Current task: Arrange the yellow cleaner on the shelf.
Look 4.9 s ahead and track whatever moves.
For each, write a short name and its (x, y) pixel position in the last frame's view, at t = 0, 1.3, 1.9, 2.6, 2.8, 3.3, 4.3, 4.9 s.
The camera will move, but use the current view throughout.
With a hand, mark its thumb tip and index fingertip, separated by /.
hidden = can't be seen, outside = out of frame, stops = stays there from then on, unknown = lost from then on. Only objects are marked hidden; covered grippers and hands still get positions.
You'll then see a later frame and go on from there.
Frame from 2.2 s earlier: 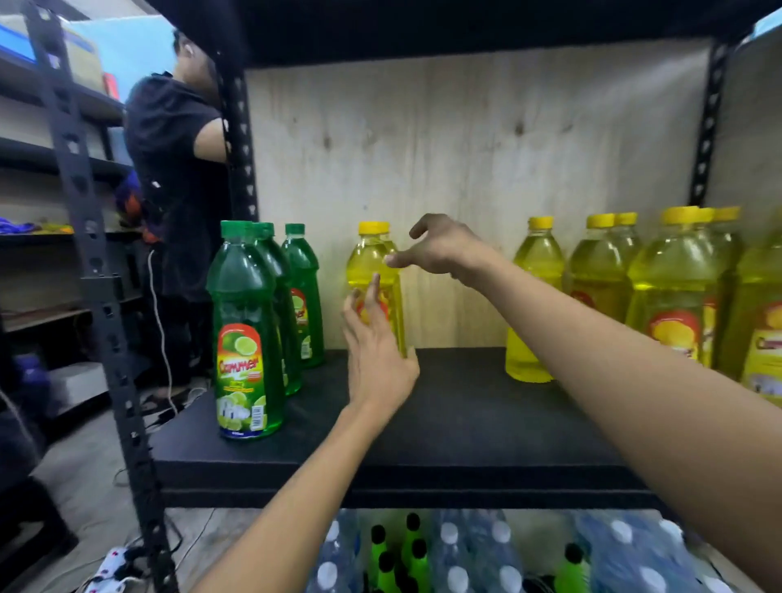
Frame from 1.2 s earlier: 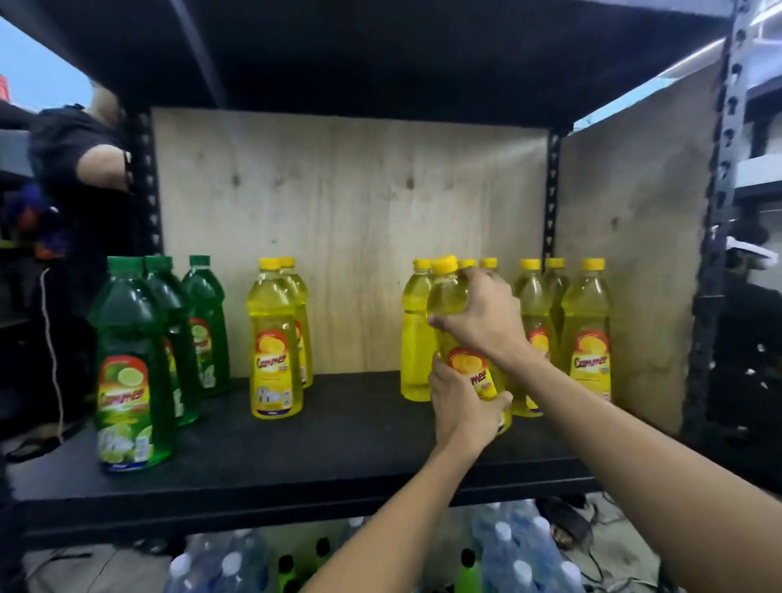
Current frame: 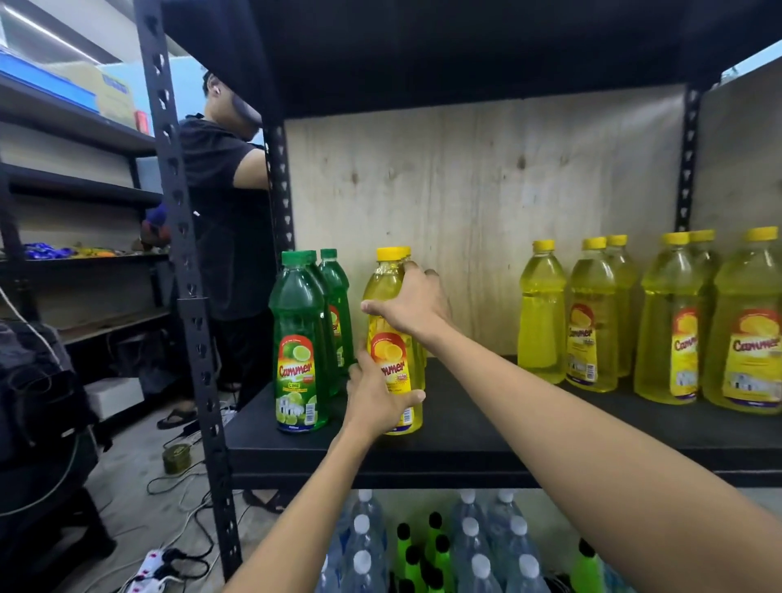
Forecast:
yellow cleaner bottle: (542, 313) (522, 312) (482, 305) (474, 301) stops
yellow cleaner bottle: (593, 315) (593, 315) (593, 315) (593, 315) (593, 315) (580, 315) (485, 320) (481, 320)
left hand: (423, 395)/(358, 334) (549, 365)/(502, 316) (515, 335)/(465, 312) (510, 347)/(455, 321) (527, 344)/(509, 310) (600, 373)/(554, 334) (519, 356)/(464, 333) (555, 346)/(532, 293)
right hand: (356, 303)/(396, 273) (521, 292)/(528, 251) (472, 291)/(481, 256) (485, 282)/(488, 260) (552, 250)/(545, 229) (552, 288)/(578, 258) (482, 292)/(479, 263) (604, 259)/(594, 228)

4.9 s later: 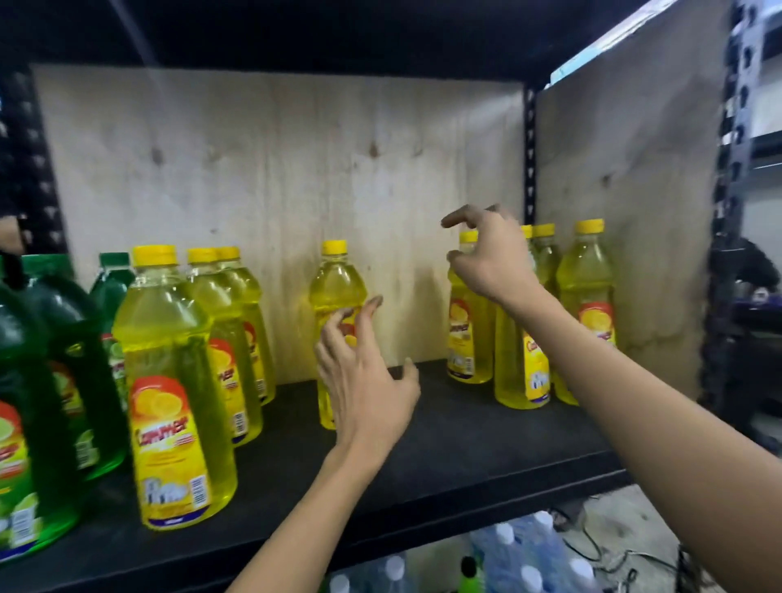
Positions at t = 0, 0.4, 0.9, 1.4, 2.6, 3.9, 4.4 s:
yellow cleaner bottle: (523, 333) (529, 321) (474, 330) (337, 363) stops
yellow cleaner bottle: (468, 313) (468, 313) (468, 313) (468, 313) (468, 307) (412, 311) (412, 311)
left hand: (409, 363)/(375, 300) (514, 378)/(485, 337) (533, 407)/(441, 363) (394, 413)/(299, 368) (490, 358)/(434, 331) (516, 370)/(507, 339) (611, 376)/(559, 341)
right hand: (456, 255)/(443, 219) (497, 273)/(526, 229) (423, 291)/(459, 259) (280, 288)/(320, 277) (447, 282)/(481, 263) (562, 246)/(555, 231) (568, 284)/(591, 255)

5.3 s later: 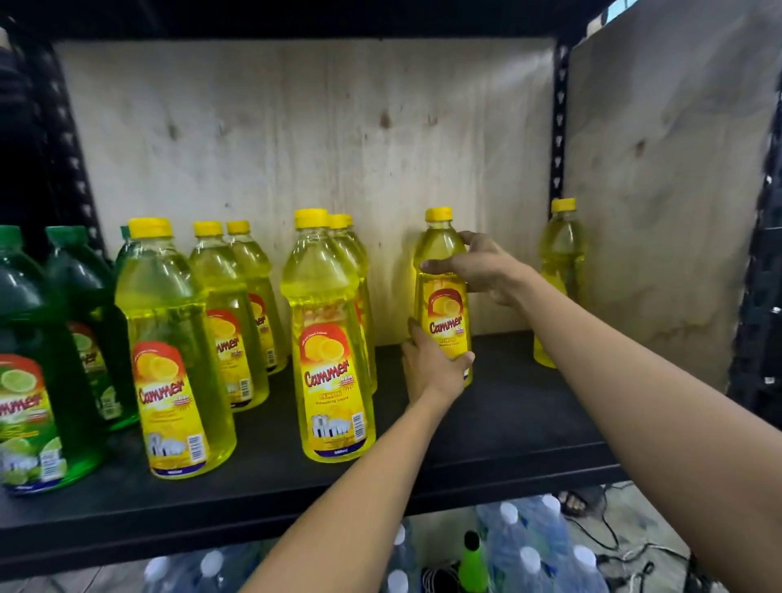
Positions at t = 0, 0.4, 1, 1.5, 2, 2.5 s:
yellow cleaner bottle: (561, 279) (561, 279) (568, 287) (526, 308) (473, 326) (480, 324)
left hand: (471, 355)/(410, 320) (556, 342)/(552, 307) (564, 347)/(499, 297) (585, 382)/(472, 316) (507, 399)/(455, 346) (518, 387)/(441, 347)
right hand: (419, 269)/(440, 244) (561, 216)/(596, 201) (533, 239)/(563, 211) (487, 236)/(498, 220) (447, 265)/(442, 242) (446, 276)/(456, 240)

